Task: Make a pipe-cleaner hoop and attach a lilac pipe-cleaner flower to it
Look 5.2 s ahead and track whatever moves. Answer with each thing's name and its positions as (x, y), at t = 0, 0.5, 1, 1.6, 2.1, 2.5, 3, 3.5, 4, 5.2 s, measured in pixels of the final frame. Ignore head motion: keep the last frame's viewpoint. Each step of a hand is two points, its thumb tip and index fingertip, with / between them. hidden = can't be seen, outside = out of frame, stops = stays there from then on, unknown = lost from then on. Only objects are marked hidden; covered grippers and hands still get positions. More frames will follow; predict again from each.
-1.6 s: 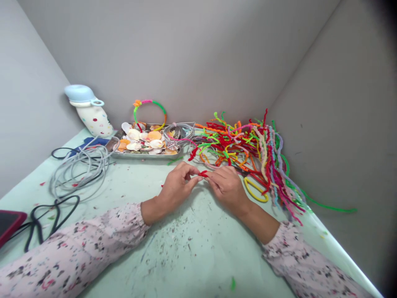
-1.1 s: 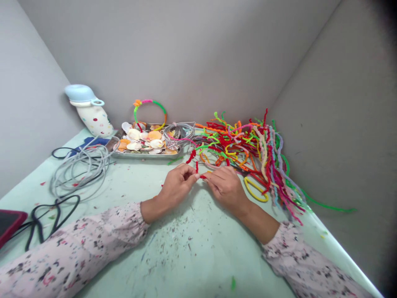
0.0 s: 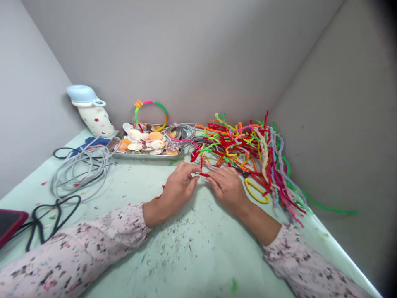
left hand: (196, 177)/(202, 172) (197, 176)/(201, 173) (197, 177)/(200, 176) (198, 176)/(201, 173) (197, 175)/(198, 178) (200, 178)/(201, 179) (200, 175)/(200, 181) (200, 176)/(198, 184) (200, 174)/(197, 185) (198, 179)/(204, 176)

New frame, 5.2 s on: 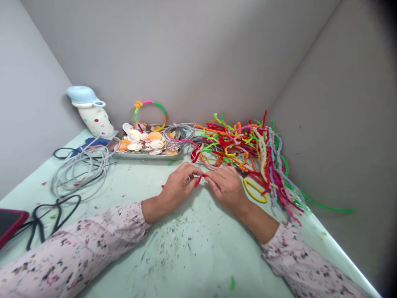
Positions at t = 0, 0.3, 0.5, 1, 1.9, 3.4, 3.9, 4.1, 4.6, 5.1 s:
left hand: (196, 179)/(203, 175) (198, 178)/(202, 176) (198, 178)/(201, 177) (200, 178)/(200, 179) (199, 178)/(195, 183) (197, 178)/(200, 178) (197, 177)/(199, 180) (198, 177)/(199, 180) (197, 176)/(196, 183) (198, 176)/(195, 184)

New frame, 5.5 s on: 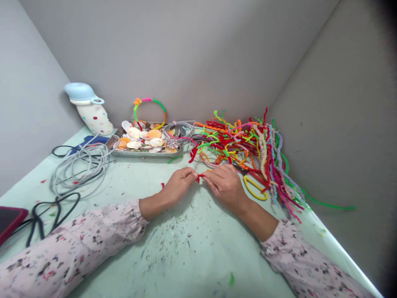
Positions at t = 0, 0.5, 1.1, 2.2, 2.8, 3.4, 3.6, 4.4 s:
left hand: (198, 174)/(193, 182) (194, 179)/(199, 176) (199, 177)/(198, 177) (197, 173)/(194, 180) (197, 175)/(193, 181) (198, 176)/(194, 182) (197, 172)/(196, 178) (198, 173)/(200, 172)

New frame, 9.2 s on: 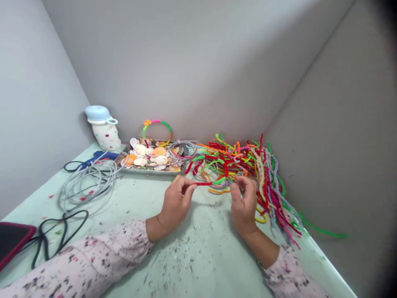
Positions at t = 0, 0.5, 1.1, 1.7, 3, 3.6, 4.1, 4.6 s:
red and green pipe-cleaner hoop: (209, 171) (212, 175) (203, 173) (204, 172) (203, 177) (206, 172) (207, 171) (204, 173)
left hand: (195, 185)/(195, 188) (204, 195)/(204, 195) (191, 178)/(190, 185) (192, 180)/(191, 185) (187, 176)/(188, 187) (203, 191)/(201, 192) (205, 192)/(204, 191) (208, 195)/(205, 206)
right hand: (232, 185)/(235, 179) (226, 179)/(221, 182) (216, 186)/(211, 185) (209, 192)/(211, 191) (216, 187)/(210, 190) (219, 185)/(213, 186) (214, 188)/(213, 187) (211, 191)/(210, 189)

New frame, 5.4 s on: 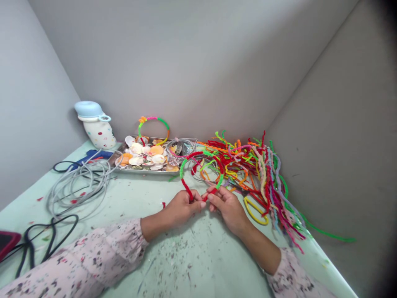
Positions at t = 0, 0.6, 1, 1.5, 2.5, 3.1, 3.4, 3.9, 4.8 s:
red and green pipe-cleaner hoop: (202, 175) (204, 174) (204, 176) (205, 180) (198, 201) (204, 201) (206, 201) (208, 204) (222, 203)
left hand: (208, 204)/(202, 208) (200, 191)/(199, 189) (192, 184)/(196, 186) (188, 180)/(190, 182) (186, 181)/(187, 187) (191, 182)/(190, 189) (193, 183)/(190, 190) (193, 186)/(190, 193) (191, 181)/(186, 192)
right hand: (209, 194)/(208, 192) (213, 191)/(211, 189) (219, 187)/(216, 186) (225, 185)/(218, 187) (216, 189)/(208, 189) (221, 188)/(218, 191) (222, 187)/(219, 190) (222, 187)/(219, 190) (224, 186)/(223, 191)

